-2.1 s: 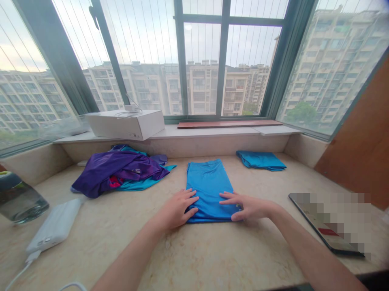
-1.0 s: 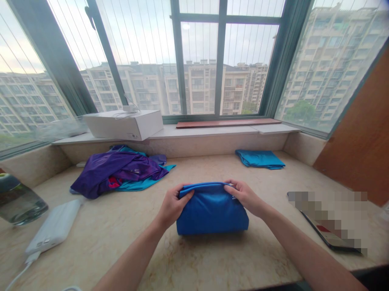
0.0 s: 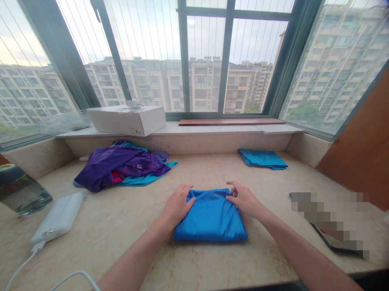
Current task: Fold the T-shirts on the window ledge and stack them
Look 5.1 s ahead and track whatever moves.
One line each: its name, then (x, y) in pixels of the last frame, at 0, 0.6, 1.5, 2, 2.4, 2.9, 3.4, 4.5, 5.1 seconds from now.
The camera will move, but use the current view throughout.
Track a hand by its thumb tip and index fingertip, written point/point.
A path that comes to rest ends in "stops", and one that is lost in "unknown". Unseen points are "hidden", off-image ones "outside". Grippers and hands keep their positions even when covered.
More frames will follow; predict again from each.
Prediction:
blue T-shirt with white print: (210, 216) (211, 217) (211, 234) (201, 204) (212, 206) (214, 198) (218, 200) (210, 189) (211, 187)
left hand: (193, 198)/(195, 188) (193, 202)/(199, 183) (214, 211)/(216, 212) (192, 183)/(196, 181) (197, 187)/(199, 184) (198, 190)/(199, 187) unknown
right hand: (228, 197)/(225, 185) (228, 192)/(223, 195) (219, 188)/(219, 178) (229, 177)/(214, 188) (220, 192)/(215, 186) (229, 188)/(226, 184) (227, 186)/(224, 182) (225, 180)/(220, 177) (230, 185)/(210, 200)

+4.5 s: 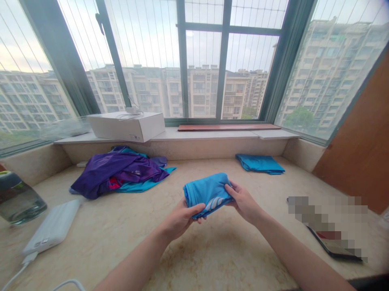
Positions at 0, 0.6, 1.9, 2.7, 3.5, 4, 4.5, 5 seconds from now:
blue T-shirt with white print: (208, 195) (209, 192) (251, 156) (254, 157) stops
purple T-shirt with pink sleeve: (115, 172) (115, 172) (115, 172) (115, 172) (113, 175) (153, 185) (206, 195) (204, 225)
left hand: (207, 205)/(206, 204) (210, 208)/(209, 204) (207, 204)/(211, 215) (207, 206)/(211, 214) (156, 171)/(153, 167) (195, 194)/(201, 184) (201, 223)/(208, 193) (187, 208)/(197, 193)
right hand: (223, 185)/(218, 182) (228, 191)/(208, 205) (257, 154)/(259, 157) (231, 167)/(233, 158) (212, 196)/(207, 192) (211, 204)/(207, 184) unknown

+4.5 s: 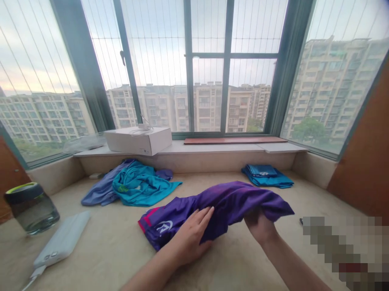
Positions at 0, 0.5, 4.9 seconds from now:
purple T-shirt with pink sleeve: (213, 210) (210, 245) (209, 273)
left hand: (208, 241)/(215, 209) (193, 224)/(203, 208) (140, 190)/(137, 202)

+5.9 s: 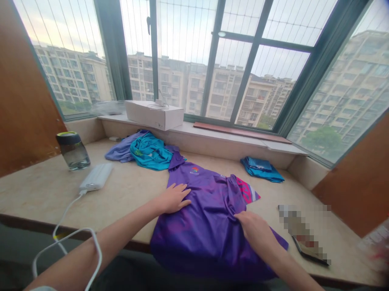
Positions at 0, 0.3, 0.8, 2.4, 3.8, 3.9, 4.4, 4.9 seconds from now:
purple T-shirt with pink sleeve: (207, 218) (202, 226) (202, 218) (196, 219) (201, 211) (201, 211) (202, 213) (200, 208)
left hand: (191, 201)/(191, 191) (190, 187)/(192, 182) (190, 172)/(192, 174) (158, 155)/(157, 154) (185, 163)/(186, 156) (187, 173)/(188, 165) (187, 173)/(183, 166) (184, 172)/(180, 165)

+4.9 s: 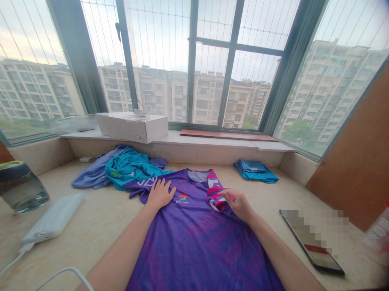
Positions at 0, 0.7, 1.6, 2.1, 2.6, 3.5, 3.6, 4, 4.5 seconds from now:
purple T-shirt with pink sleeve: (198, 230) (199, 236) (201, 232) (200, 229) (203, 220) (201, 224) (201, 224) (202, 225) (202, 227)
right hand: (223, 193)/(218, 194) (252, 185)/(250, 184) (252, 192)/(254, 191) (256, 194)/(261, 199) (236, 186)/(231, 177) (217, 190)/(215, 187) (213, 193)/(213, 187) (214, 196)/(210, 198) (209, 195)/(211, 186)

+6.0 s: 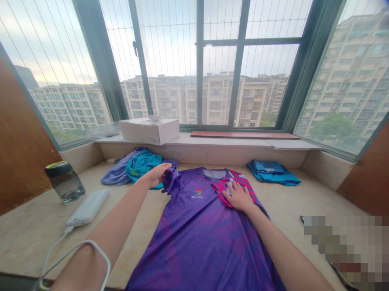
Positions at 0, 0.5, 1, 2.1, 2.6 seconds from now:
purple T-shirt with pink sleeve: (205, 230) (208, 229) (211, 226) (213, 225) (212, 221)
left hand: (174, 165)/(173, 169) (196, 190)/(198, 181) (204, 184)/(205, 176) (201, 183)/(196, 175) (199, 179)/(194, 172)

